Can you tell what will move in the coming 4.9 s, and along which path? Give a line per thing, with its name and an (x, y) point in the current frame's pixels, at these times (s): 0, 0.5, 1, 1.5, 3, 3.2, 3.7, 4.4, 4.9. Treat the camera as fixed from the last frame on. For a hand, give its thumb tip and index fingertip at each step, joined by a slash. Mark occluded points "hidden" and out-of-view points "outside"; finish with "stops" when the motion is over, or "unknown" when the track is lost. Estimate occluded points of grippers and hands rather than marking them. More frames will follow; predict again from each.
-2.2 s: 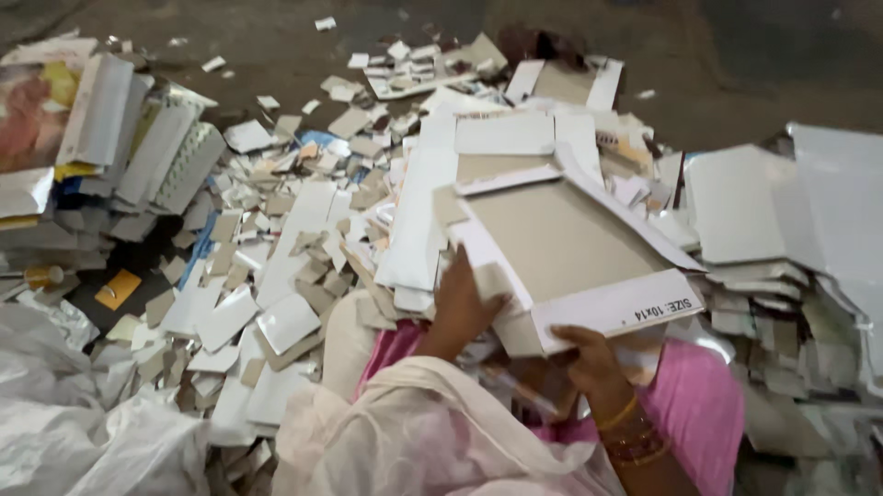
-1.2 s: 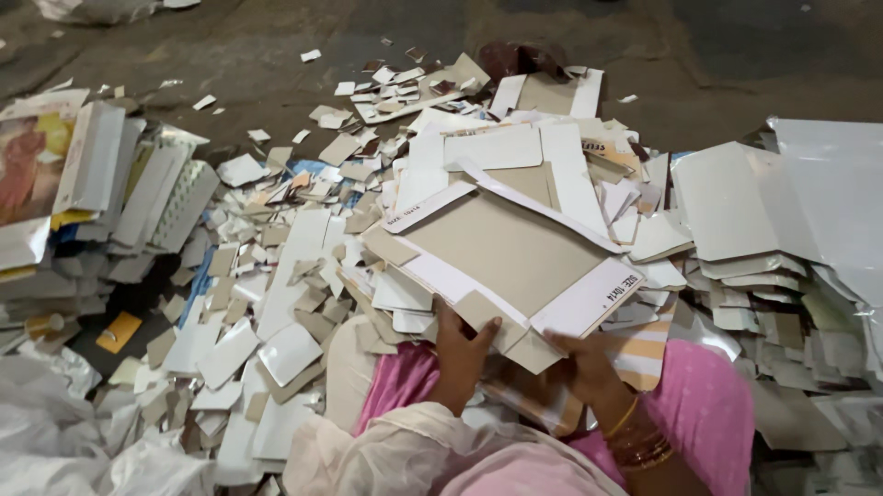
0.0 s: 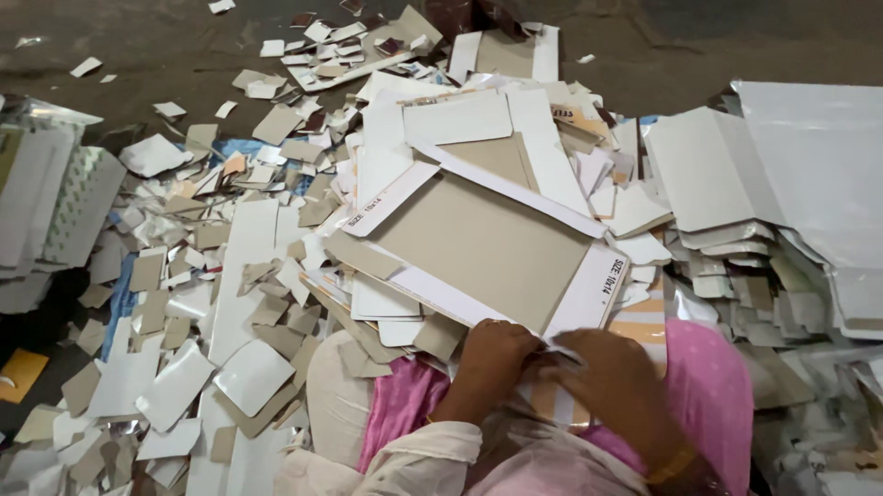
yellow SELFEE-7 cardboard box with white flaps: (479, 248) (470, 253) (485, 252) (483, 249) (492, 242) (484, 236) (507, 223) (549, 253) (555, 250)
left hand: (531, 357)/(535, 351) (524, 351)/(530, 347) (525, 359)/(539, 341) (519, 355)/(549, 339) (518, 343)/(534, 312) (510, 336)/(518, 298) (496, 340)/(508, 300) (519, 359)/(535, 322) (526, 363)/(508, 307)
right hand: (558, 365)/(564, 343) (557, 350)/(545, 347) (572, 324)/(573, 323) (563, 366)/(548, 353) (625, 285)/(649, 269) (588, 299)/(585, 293) (590, 325)/(586, 304) (546, 313)/(532, 319) (556, 306)/(540, 305)

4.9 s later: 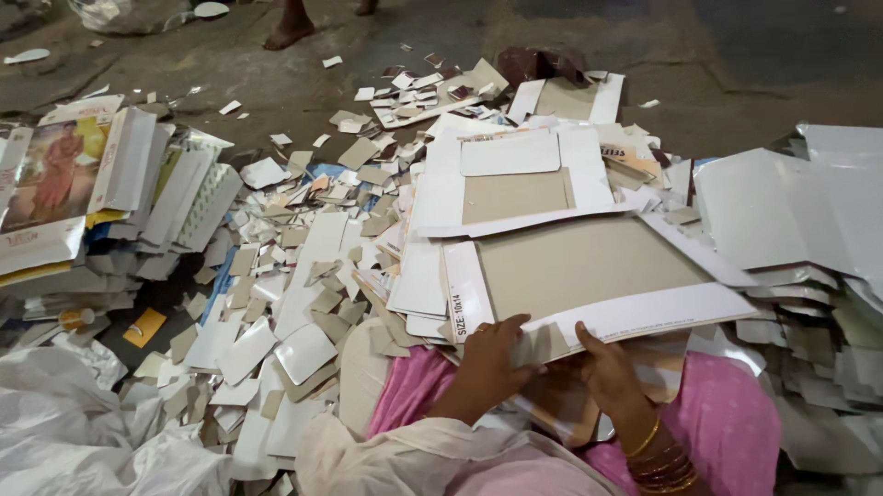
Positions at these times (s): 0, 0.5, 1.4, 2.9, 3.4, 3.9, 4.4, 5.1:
yellow SELFEE-7 cardboard box with white flaps: (582, 271) (575, 274) (589, 262) (575, 265) (570, 268) (573, 273) (574, 275) (584, 252)
left hand: (540, 374)/(528, 319) (529, 377)/(524, 334) (488, 362)/(510, 347) (502, 365)/(506, 362) (488, 335)/(477, 330) (481, 358)/(493, 354) (488, 374)/(490, 373) (409, 300)/(354, 266)
right hand: (581, 327)/(567, 326) (583, 333)/(570, 330) (541, 354)/(538, 345) (518, 361)/(514, 352) (516, 366)/(514, 352) (530, 352)/(528, 346) (530, 357)/(532, 352) (579, 327)/(583, 315)

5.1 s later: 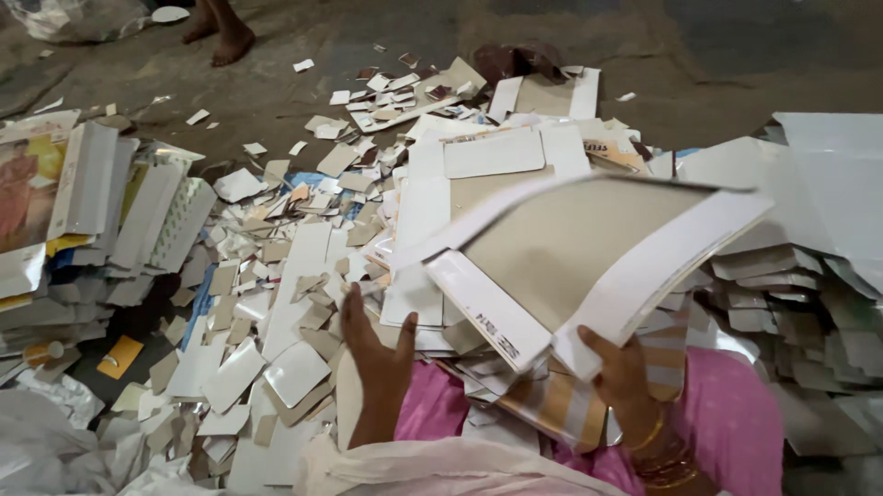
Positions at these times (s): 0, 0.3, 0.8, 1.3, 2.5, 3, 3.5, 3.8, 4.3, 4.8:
yellow SELFEE-7 cardboard box with white flaps: (586, 255) (553, 189) (547, 267) (521, 236) (397, 260) (438, 272) (435, 284) (444, 288) (465, 278) (465, 273)
left hand: (413, 317)/(354, 287) (376, 309)/(351, 301) (428, 308)/(410, 281) (419, 313)/(411, 291) (413, 299)/(411, 294) (518, 352)/(521, 344) (526, 370)/(519, 370) (536, 366)/(523, 369) (532, 366)/(526, 361) (526, 359)/(526, 351)
right hand: (586, 331)/(590, 318) (635, 300)/(635, 279) (614, 329)/(628, 286) (668, 295)/(649, 268) (597, 418)/(585, 410) (562, 347)/(551, 334) (547, 369)/(543, 356) (550, 366)/(546, 361) (552, 346)/(550, 342) (549, 355)/(551, 348)

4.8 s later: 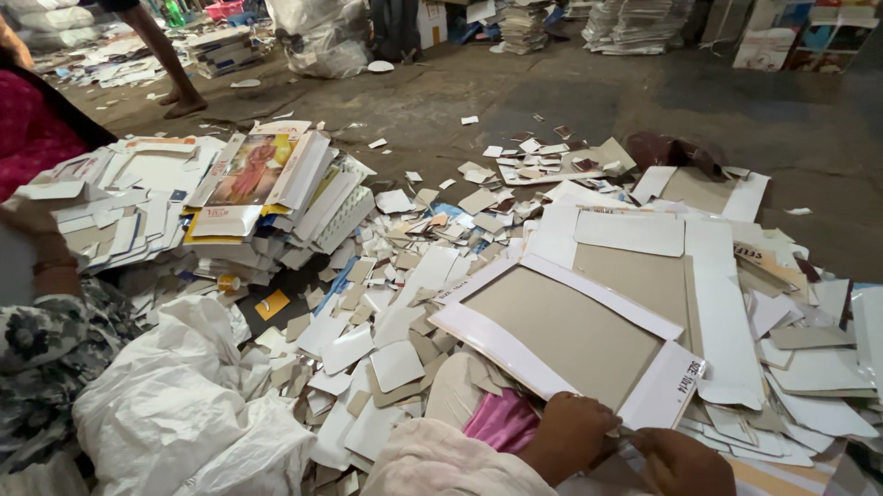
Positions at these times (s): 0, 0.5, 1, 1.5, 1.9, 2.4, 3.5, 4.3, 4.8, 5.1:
yellow SELFEE-7 cardboard box with white flaps: (566, 331) (567, 333) (568, 334) (565, 332) (564, 330) (568, 330) (564, 339) (610, 315) (787, 271) (640, 272)
left hand: (610, 437)/(613, 429) (617, 445)/(618, 426) (613, 448)/(619, 434) (614, 444)/(619, 435) (603, 460)/(613, 434) (606, 447)/(617, 431) (614, 459)/(623, 450) (580, 476)/(589, 467) (631, 471)/(623, 396) (579, 411)/(588, 365)
right hand: (637, 445)/(641, 439) (662, 435)/(670, 428) (634, 455)/(630, 438) (641, 463)/(626, 439) (634, 474)/(630, 454) (643, 471)/(630, 453) (653, 435)/(648, 420) (700, 431)/(710, 410) (753, 436)/(763, 421) (642, 452)/(617, 412)

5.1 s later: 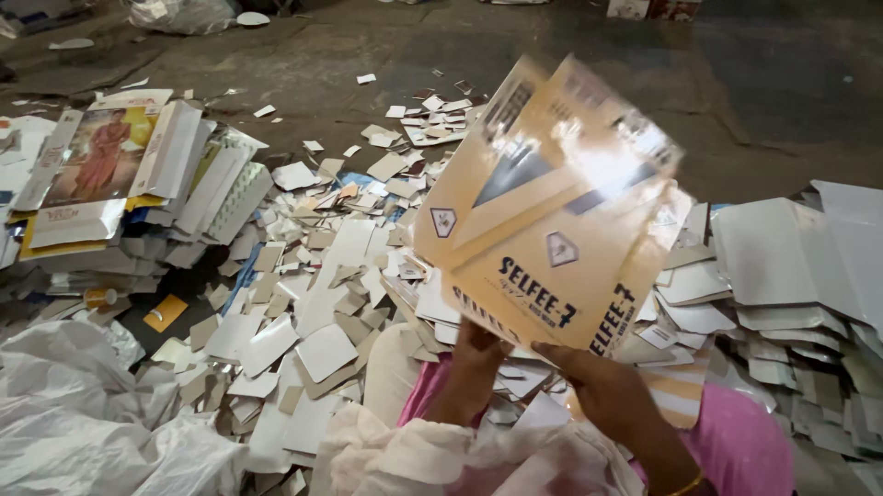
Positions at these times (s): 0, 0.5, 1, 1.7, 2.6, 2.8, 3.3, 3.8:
yellow SELFEE-7 cardboard box with white flaps: (552, 214) (504, 279) (544, 228) (566, 237) (523, 204) (498, 219) (525, 274) (512, 276)
left hand: (511, 350)/(514, 307) (435, 350)/(422, 311) (418, 339)/(415, 321) (409, 333)/(411, 319) (424, 342)/(420, 313) (397, 349)/(392, 319) (369, 367)/(374, 343) (364, 365)/(365, 350)
right hand: (566, 375)/(543, 344) (571, 364)/(576, 339) (637, 339)/(620, 334) (637, 349)/(647, 337) (749, 371)/(669, 317) (792, 368)/(701, 316) (749, 354)/(696, 334) (712, 369)/(695, 358)

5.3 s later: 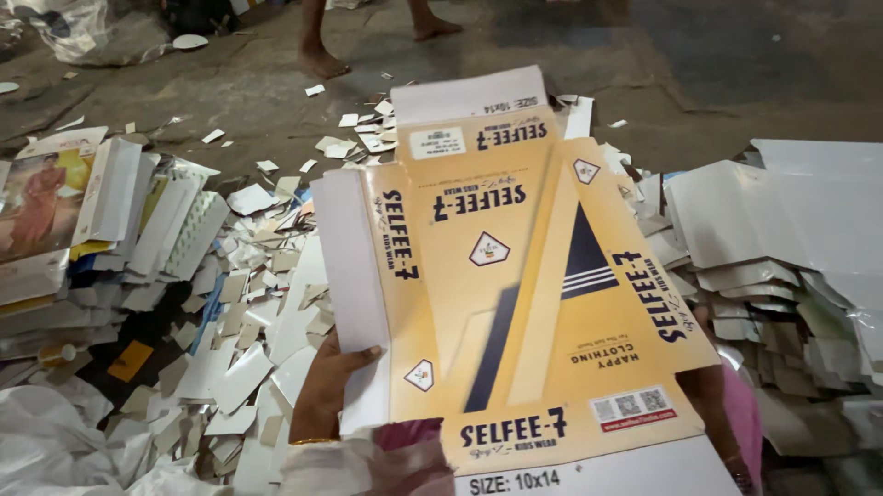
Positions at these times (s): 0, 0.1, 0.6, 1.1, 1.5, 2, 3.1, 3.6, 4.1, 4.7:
yellow SELFEE-7 cardboard box with white flaps: (510, 289) (514, 292) (516, 303) (765, 258) outside outside hidden hidden hidden hidden
flattened white cardboard box with brown inside: hidden hidden hidden (517, 244) (517, 244) (517, 244) (517, 244) (517, 244) (531, 222) (525, 286)
left hand: (379, 353)/(377, 319) (379, 353)/(377, 320) (375, 356)/(376, 329) (472, 355)/(488, 329) (468, 339)/(485, 335) (485, 312)/(502, 312) (519, 332)/(520, 312) (511, 337)/(486, 295) (503, 264)/(505, 262) (479, 378)/(484, 370)
right hand: (680, 322)/(657, 314) (683, 320)/(657, 314) (663, 349)/(680, 327) outside outside outside (548, 357)/(554, 329) (552, 357)/(556, 332) (617, 301)/(604, 306) (597, 324)/(593, 322)

